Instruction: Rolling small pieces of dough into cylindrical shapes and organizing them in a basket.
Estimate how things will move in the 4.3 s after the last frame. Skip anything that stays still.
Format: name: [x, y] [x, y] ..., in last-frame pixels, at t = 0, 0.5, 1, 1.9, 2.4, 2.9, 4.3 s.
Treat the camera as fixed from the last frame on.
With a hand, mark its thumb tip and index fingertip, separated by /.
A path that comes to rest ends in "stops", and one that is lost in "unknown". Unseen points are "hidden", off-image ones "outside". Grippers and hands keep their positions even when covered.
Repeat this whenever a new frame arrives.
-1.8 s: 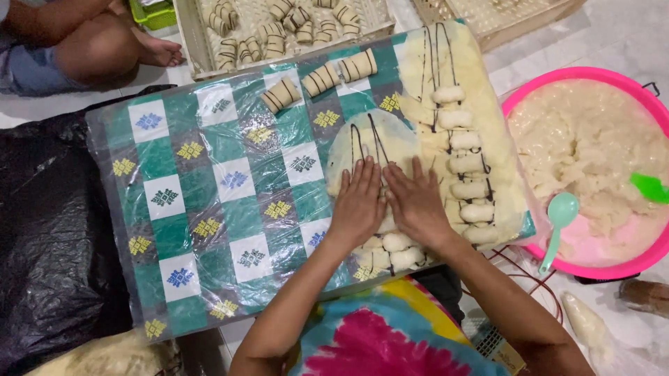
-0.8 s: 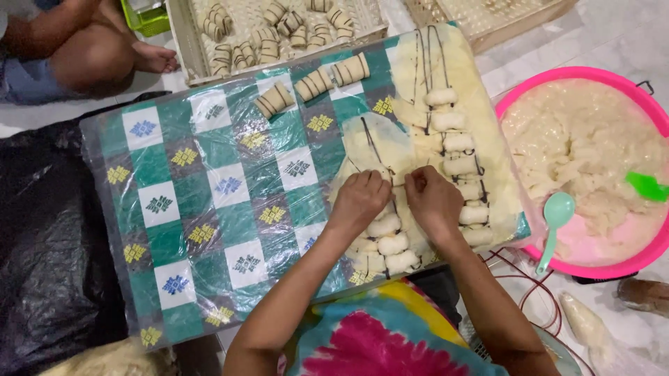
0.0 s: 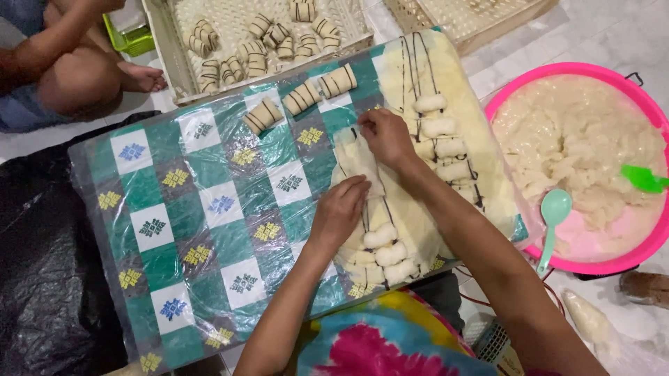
chocolate-striped filled crepe roll: [361, 172] [366, 172] [358, 154] [328, 100] [328, 120] stops
chocolate-striped filled crepe roll: [379, 234] [379, 234] [379, 234] [379, 234] [371, 212] [371, 223] [375, 220]
left hand: [366, 191]/[370, 183] [370, 203]/[363, 186] [354, 177]/[353, 134] [338, 109]/[346, 87] [365, 244]/[355, 244] [369, 247]/[360, 251] [344, 228]/[336, 240]
right hand: [363, 132]/[361, 124] [363, 132]/[365, 132] [365, 159]/[364, 142] [404, 164]/[399, 160] [403, 230]/[399, 225] [391, 233]/[392, 236] [409, 218]/[424, 230]

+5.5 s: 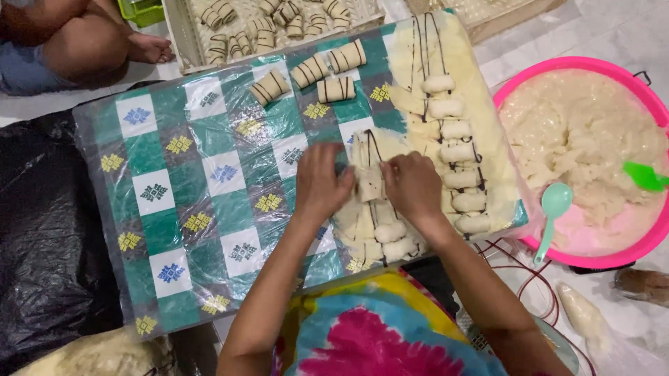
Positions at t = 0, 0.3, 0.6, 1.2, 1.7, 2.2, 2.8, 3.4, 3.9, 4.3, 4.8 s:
chocolate-striped filled crepe roll: [369, 181] [369, 179] [365, 176] [372, 174] [375, 173] [371, 168] [363, 167] [373, 169] [379, 176] stops
left hand: [353, 168]/[343, 147] [359, 176]/[351, 170] [352, 164]/[344, 168] [343, 164]/[345, 159] [353, 146]/[342, 144] [350, 144]/[354, 141] [386, 184]/[381, 176] [380, 185]/[379, 177] [364, 130]/[353, 137] [369, 136]/[367, 128] [355, 138]/[350, 137]
right hand: [384, 163]/[393, 168] [371, 163]/[380, 166] [370, 159]/[377, 166] [380, 153]/[378, 143] [374, 149]/[373, 142] [381, 144]/[380, 129] [364, 133]/[366, 119] [412, 135]/[416, 139] [412, 181]/[422, 189] [411, 184]/[420, 190] [411, 181]/[418, 182]

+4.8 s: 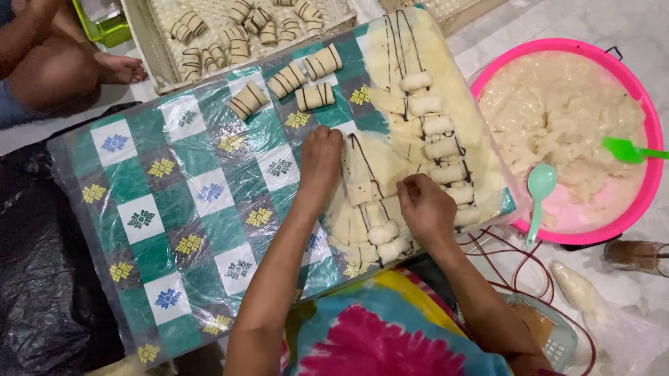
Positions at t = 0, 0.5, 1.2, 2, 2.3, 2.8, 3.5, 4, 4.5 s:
chocolate-striped filled crepe roll: [365, 185] [357, 181] [360, 176] [358, 163] [355, 143] [354, 124] [348, 113] stops
chocolate-striped filled crepe roll: [383, 232] [383, 232] [383, 232] [383, 232] [383, 232] [383, 232] [372, 215] [374, 226] [372, 208]
left hand: [339, 147]/[334, 147] [330, 142]/[332, 134] [376, 206]/[378, 195] [357, 179]/[353, 146] [351, 151]/[336, 123] [353, 137]/[360, 111] [366, 247]/[361, 248] [369, 241]/[360, 245] [383, 240]/[375, 206]
right hand: [400, 186]/[407, 187] [363, 207]/[369, 201] [361, 145]/[359, 139] [363, 167]/[361, 154] [363, 162]/[364, 140] [389, 124]/[387, 124] [406, 232]/[403, 229] [391, 231]/[394, 222] [385, 235]/[378, 208]

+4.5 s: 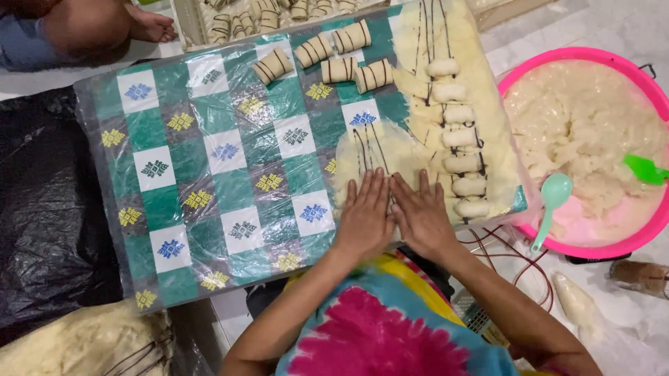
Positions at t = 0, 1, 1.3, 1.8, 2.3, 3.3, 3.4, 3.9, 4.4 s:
chocolate-striped filled crepe roll: [386, 178] [397, 187] [394, 186] [384, 187] [384, 186] [374, 168] stops
left hand: [392, 212]/[388, 178] [389, 193]/[378, 198] [399, 212]/[390, 203] [368, 147]/[364, 156] [374, 165]/[373, 155] [389, 200]/[395, 190] [384, 201]/[389, 191] [381, 205]/[380, 186] [370, 178]/[369, 168]
right hand: [395, 206]/[390, 180] [419, 189]/[430, 192] [413, 191]/[419, 189] [417, 186]/[421, 186] [411, 187]/[416, 185] [374, 129]/[370, 122] [375, 126]/[369, 119] [372, 122]/[368, 117] [384, 181]/[382, 168]

